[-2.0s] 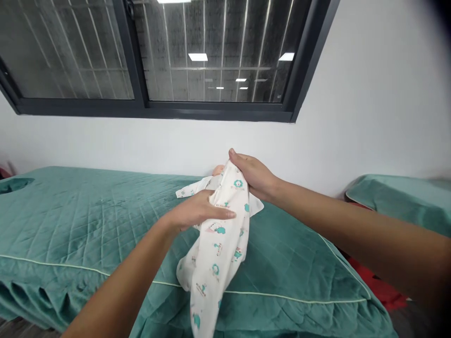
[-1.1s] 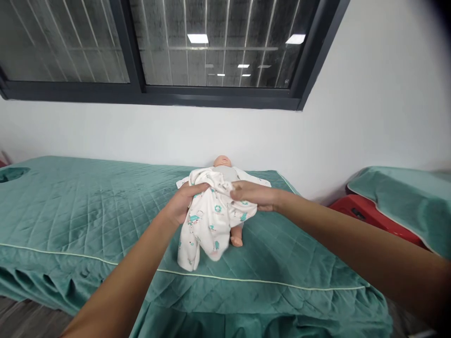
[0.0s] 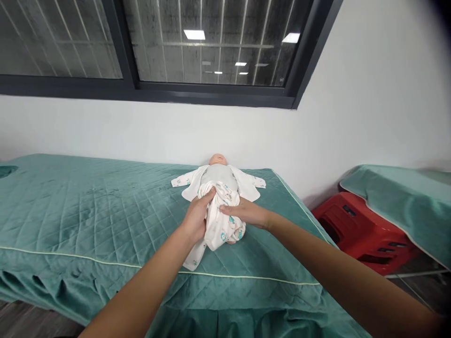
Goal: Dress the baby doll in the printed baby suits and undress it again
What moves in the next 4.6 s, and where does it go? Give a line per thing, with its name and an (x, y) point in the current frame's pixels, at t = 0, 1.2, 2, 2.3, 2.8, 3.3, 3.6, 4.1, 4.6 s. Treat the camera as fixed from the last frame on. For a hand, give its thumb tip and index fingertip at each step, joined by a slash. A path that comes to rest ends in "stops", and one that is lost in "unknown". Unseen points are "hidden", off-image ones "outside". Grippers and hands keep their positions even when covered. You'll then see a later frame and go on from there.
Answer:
white printed baby pants: (218, 219) (227, 245) (224, 224) (225, 217) (221, 214) (218, 212) (220, 210) (217, 214) (219, 207)
left hand: (219, 188)/(224, 188) (234, 229)/(233, 227) (238, 193)/(236, 197) (238, 186)/(233, 194) (219, 189)/(218, 185) (211, 190)/(211, 188) (214, 195)/(215, 193) (211, 188)/(212, 190) (215, 193)/(216, 193)
right hand: (220, 206)/(212, 202) (239, 230)/(233, 228) (241, 219)/(238, 205) (241, 207)/(238, 198) (240, 200)/(239, 195) (212, 192)/(217, 194) (222, 186)/(227, 188) (215, 198)/(214, 200) (220, 183)/(215, 184)

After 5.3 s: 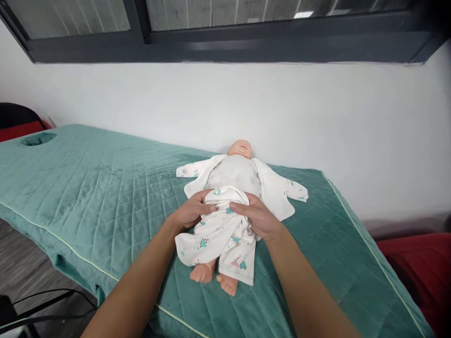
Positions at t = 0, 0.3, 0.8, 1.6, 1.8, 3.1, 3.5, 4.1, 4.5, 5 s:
white printed baby pants: (221, 230) (227, 233) (219, 260) (219, 279) (217, 279) (212, 257) (213, 268) (217, 262) (219, 257) (219, 242)
left hand: (220, 207)/(224, 201) (226, 207)/(227, 209) (208, 232)/(214, 237) (186, 284)/(187, 276) (183, 274)/(184, 271) (195, 226)/(196, 223) (188, 262)/(201, 259) (201, 246)/(212, 245) (205, 236)/(212, 239) (197, 209)/(194, 220)
right hand: (229, 204)/(222, 198) (230, 200)/(222, 193) (224, 219)/(222, 216) (220, 235)/(222, 232) (217, 236)/(223, 233) (217, 236)/(223, 227) (215, 236)/(224, 228) (228, 220)/(226, 219) (232, 217)/(228, 214) (229, 210)/(227, 207)

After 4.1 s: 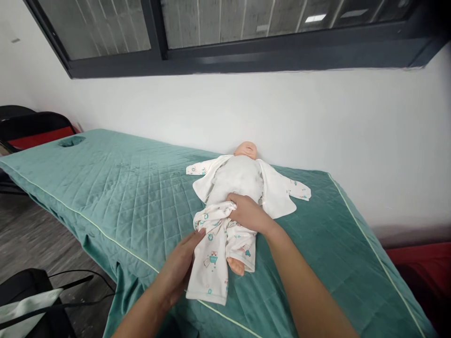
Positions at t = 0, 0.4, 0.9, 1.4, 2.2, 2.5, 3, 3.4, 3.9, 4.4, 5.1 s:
white printed baby pants: (220, 244) (222, 240) (222, 229) (223, 220) (224, 220) (226, 220) (226, 218) (227, 215) (230, 212) (229, 218) (231, 221)
left hand: (207, 228)/(217, 230) (210, 220)/(216, 225) (204, 200)/(201, 209) (208, 183)/(209, 187) (208, 181)/(208, 186) (207, 172)/(209, 174) (237, 184)/(236, 187) (235, 183)/(231, 186) (219, 165)/(214, 172) (212, 188)/(215, 186) (208, 183)/(207, 188)
right hand: (231, 211)/(229, 209) (235, 209)/(231, 205) (232, 202)/(231, 199) (230, 195)/(230, 192) (227, 194)/(228, 191) (242, 188)/(241, 189) (250, 191)/(253, 191) (247, 181)/(253, 184) (262, 179)/(267, 180) (257, 186)/(262, 196) (261, 194)/(264, 203)

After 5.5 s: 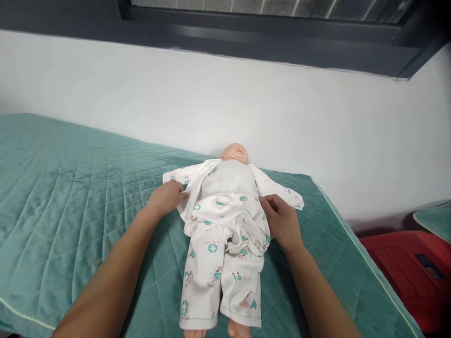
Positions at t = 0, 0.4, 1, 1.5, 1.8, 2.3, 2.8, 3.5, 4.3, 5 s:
white printed baby pants: (226, 252) (226, 249) (228, 247) (227, 237) (226, 240) (226, 241) (226, 241) (228, 239) stops
baby doll: (230, 184) (230, 184) (230, 184) (230, 184) (230, 184) (230, 184) (230, 184) (230, 184) (234, 174) (234, 173)
left hand: (187, 192)/(181, 195) (168, 192)/(168, 191) (219, 201)/(216, 200) (212, 172)/(206, 177) (210, 185)/(205, 188) (199, 187)/(202, 186) (203, 198)/(205, 196) (208, 201)/(214, 192) (216, 199)/(220, 188) (205, 191)/(209, 189)
right hand: (260, 197)/(260, 205) (259, 197)/(261, 201) (253, 202)/(257, 209) (259, 191)/(265, 204) (257, 195)/(262, 207) (258, 208)/(258, 205) (259, 200)/(256, 192) (255, 205)/(253, 193) (256, 200)/(253, 194) (257, 199)/(254, 194)

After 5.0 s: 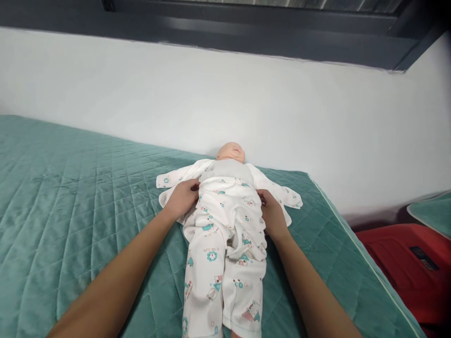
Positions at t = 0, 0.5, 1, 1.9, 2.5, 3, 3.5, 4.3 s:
white printed baby pants: (227, 244) (226, 245) (226, 246) (226, 232) (226, 234) (226, 235) (231, 236) (230, 235)
left hand: (200, 193)/(204, 190) (205, 182)/(210, 178) (214, 184)/(211, 185) (211, 177)/(211, 182) (206, 176)/(206, 180) (203, 183)/(205, 183) unknown
right hand: (254, 199)/(251, 194) (259, 196)/(257, 193) (246, 191)/(247, 186) (258, 182)/(257, 181) (256, 187)/(254, 189) (255, 196)/(252, 193) (253, 191)/(249, 191) (249, 189)/(244, 188)

